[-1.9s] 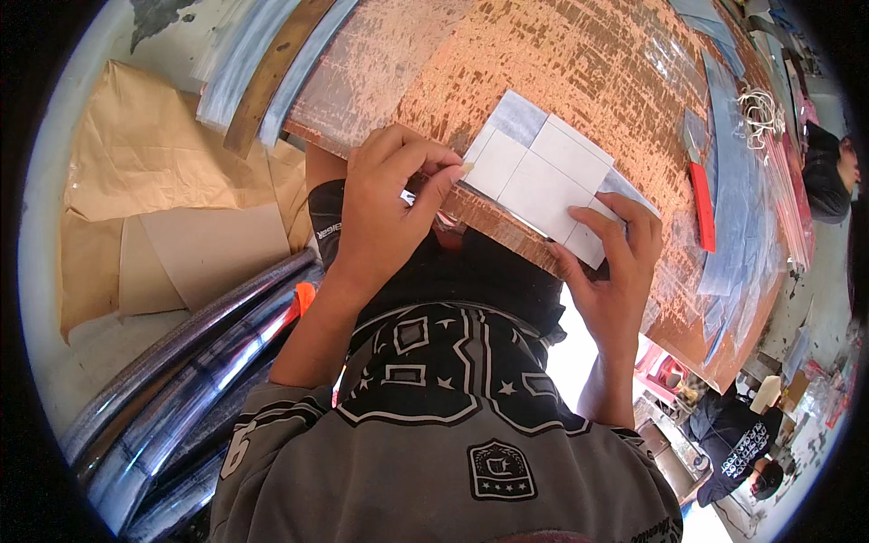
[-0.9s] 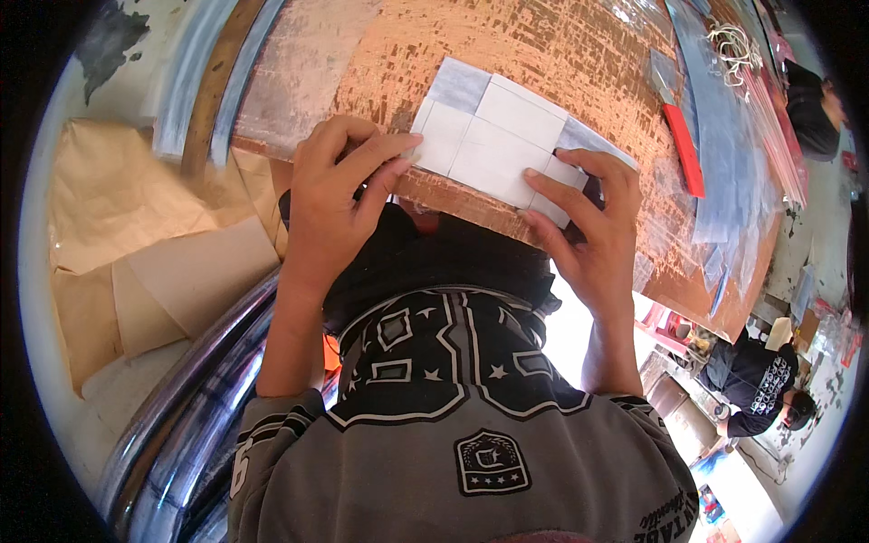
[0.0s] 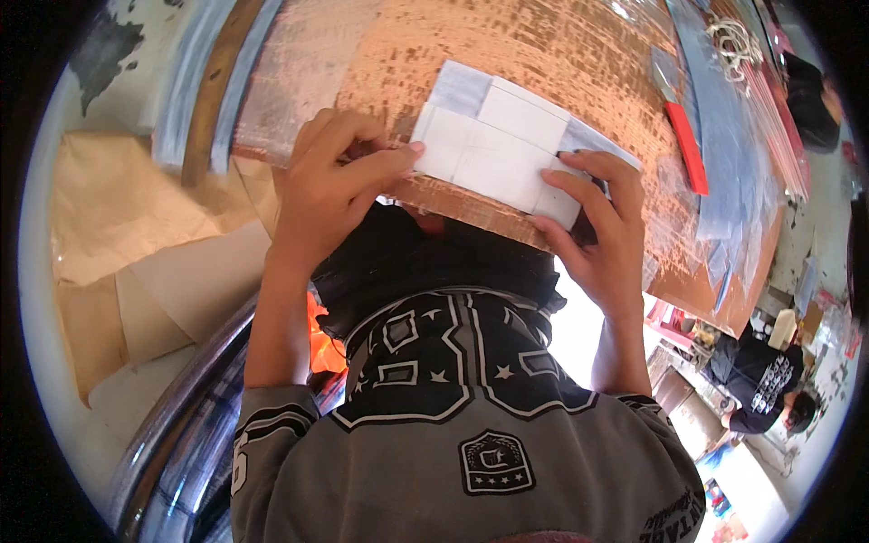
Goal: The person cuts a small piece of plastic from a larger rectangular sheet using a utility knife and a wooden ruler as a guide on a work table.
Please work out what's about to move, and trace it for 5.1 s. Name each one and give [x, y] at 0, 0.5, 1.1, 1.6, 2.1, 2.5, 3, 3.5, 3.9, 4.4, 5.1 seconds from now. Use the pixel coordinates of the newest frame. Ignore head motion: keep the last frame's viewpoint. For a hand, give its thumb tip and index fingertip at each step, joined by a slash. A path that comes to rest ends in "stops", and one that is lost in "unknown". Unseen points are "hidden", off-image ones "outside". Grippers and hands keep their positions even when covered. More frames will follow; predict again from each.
left hand: [397, 171]/[418, 147] [382, 172]/[403, 147] [387, 169]/[408, 148] [394, 174]/[409, 153] [391, 168]/[402, 149] [386, 171]/[400, 150] [396, 174]/[411, 151] [395, 173]/[410, 150] stops
right hand: [539, 222]/[550, 178] [555, 240]/[573, 205] [557, 232]/[569, 207] [561, 231]/[573, 210] [560, 232]/[573, 204] [563, 224]/[571, 205] [570, 223]/[577, 208] [574, 223]/[580, 207] [569, 220]/[575, 205] [564, 222]/[574, 205] [558, 220]/[575, 206]

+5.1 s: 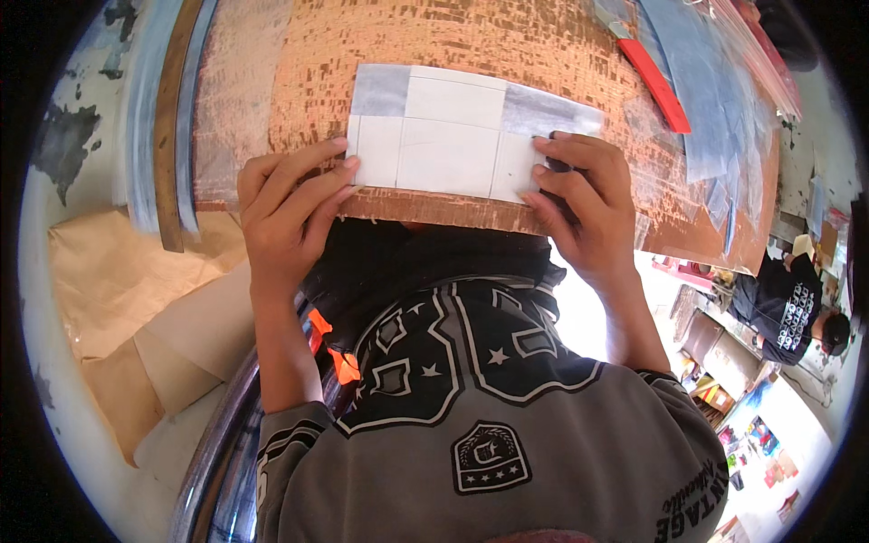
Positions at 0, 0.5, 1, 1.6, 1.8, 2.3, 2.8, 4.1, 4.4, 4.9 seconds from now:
red utility knife: [650, 76] [650, 76] [650, 76] [643, 75] [667, 76] [720, 114] [774, 69] outside outside outside
left hand: [349, 192]/[351, 164] [439, 207]/[428, 159] [511, 204]/[517, 177] [502, 195]/[523, 175] [504, 195]/[525, 175] [500, 199]/[528, 178] [499, 201]/[527, 177] [522, 195]/[530, 167] [521, 193]/[528, 149] [523, 193]/[530, 142]
right hand: [529, 195]/[543, 177] [527, 198]/[542, 183] [531, 199]/[538, 176] [649, 99]/[658, 64] [666, 94]/[673, 65] [730, 165]/[722, 102] [734, 73]/[756, 28] outside outside outside

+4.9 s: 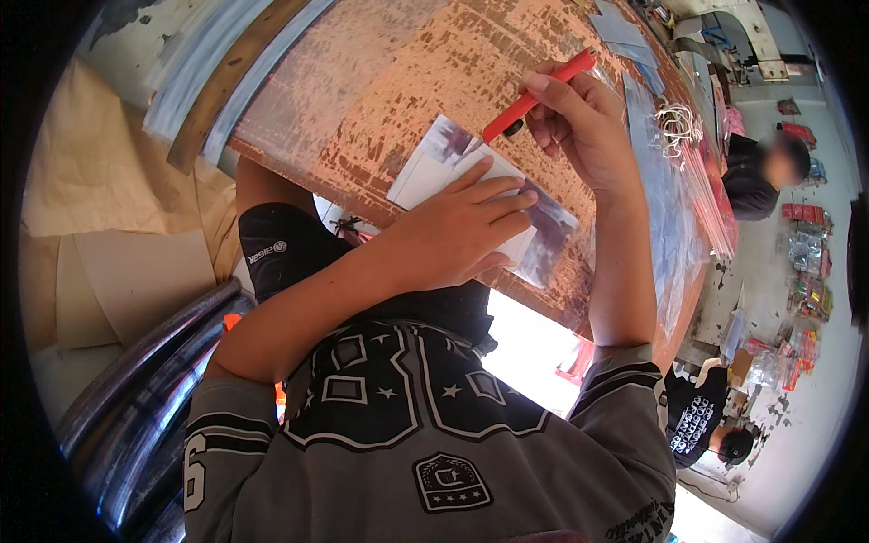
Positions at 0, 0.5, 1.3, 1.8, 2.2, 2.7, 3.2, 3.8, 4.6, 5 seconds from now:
red utility knife: [532, 100] [517, 98] [511, 93] [513, 86] [518, 82] [530, 70] [593, 71] [523, 83] [469, 94] [464, 94]
right hand: [535, 77]/[526, 87] [514, 75]/[515, 89] [503, 74]/[507, 83] [504, 68]/[509, 80] [511, 62]/[516, 74] [524, 50]/[526, 59] [600, 50]/[586, 60] [507, 73]/[501, 74] [440, 107]/[457, 107] [434, 112]/[453, 110]

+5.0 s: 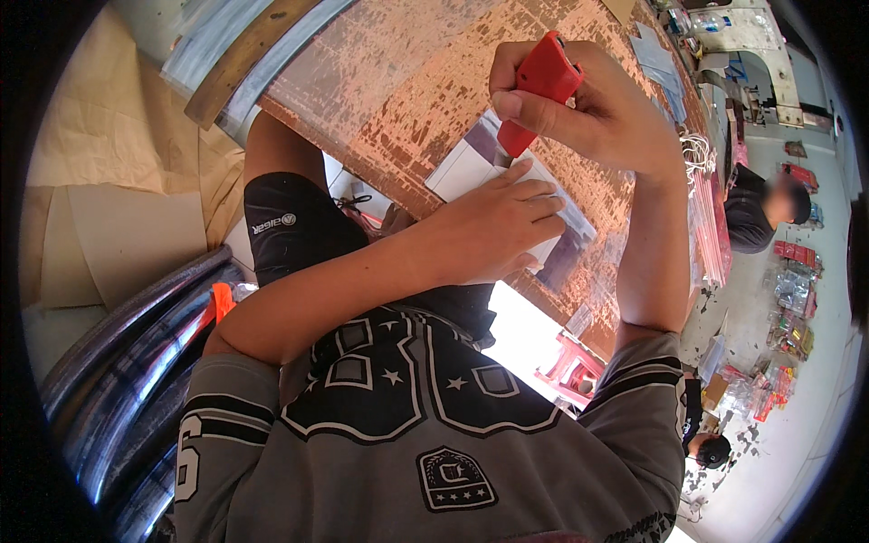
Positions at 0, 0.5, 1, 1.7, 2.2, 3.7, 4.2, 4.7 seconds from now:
red utility knife: [536, 98] [529, 102] [509, 97] [458, 84] [441, 71] hidden [709, 183] [689, 207]
left hand: [527, 263]/[555, 230] [529, 263]/[554, 230] [529, 262]/[555, 230] [528, 263]/[555, 231] [528, 260]/[554, 231] [521, 260]/[546, 225] [515, 259]/[540, 223] [507, 256]/[528, 227]
right hand: [500, 108]/[515, 109] [492, 116]/[510, 114] [475, 108]/[494, 100] [425, 98]/[451, 88] [410, 83]/[441, 77] [731, 48]/[695, 32] [719, 181]/[717, 167] [723, 210]/[704, 208]

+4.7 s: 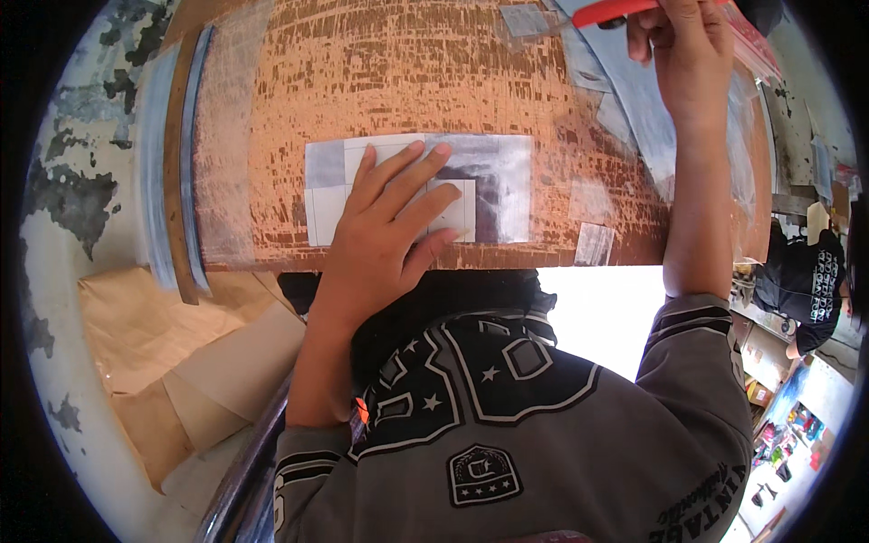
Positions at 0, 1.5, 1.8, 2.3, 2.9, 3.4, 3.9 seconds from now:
red utility knife: [611, 11] [496, 138] [496, 138] [500, 125] [510, 93] [517, 91] [515, 101]
right hand: outside [468, 131]/[489, 144] [468, 128]/[489, 141] [475, 111]/[484, 120] [486, 69]/[505, 90] [487, 58]/[503, 72] [491, 81]/[497, 88]

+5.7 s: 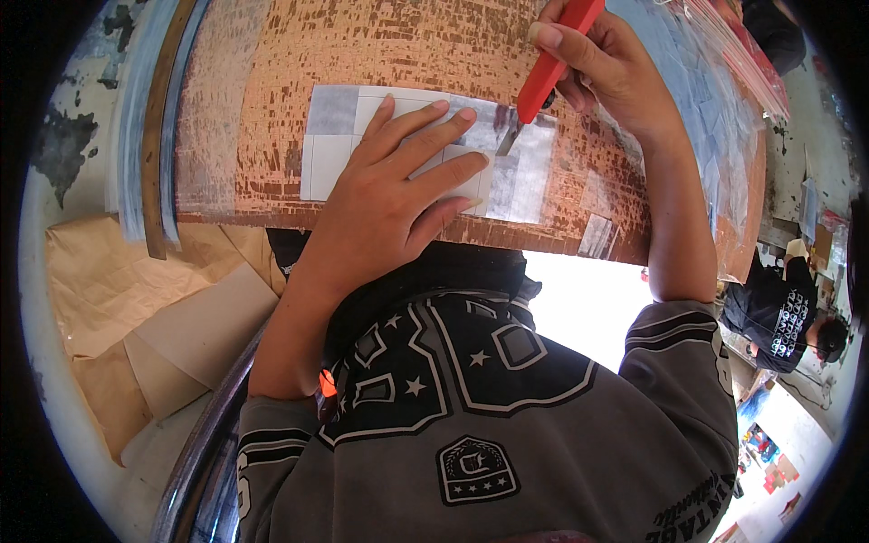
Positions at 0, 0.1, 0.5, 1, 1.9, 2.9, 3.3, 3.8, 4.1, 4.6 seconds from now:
red utility knife: [554, 64] [555, 64] [555, 60] [614, 22] [528, 57] [486, 30] [485, 25] [484, 15] [490, 7] [494, 2]
right hand: [536, 26]/[543, 43] [537, 26]/[544, 42] [542, 17]/[549, 42] outside/[612, 5] [522, 26]/[520, 45] [456, 8]/[480, 24] outside/[474, 14] outside/[480, 11] outside/[487, 4] outside

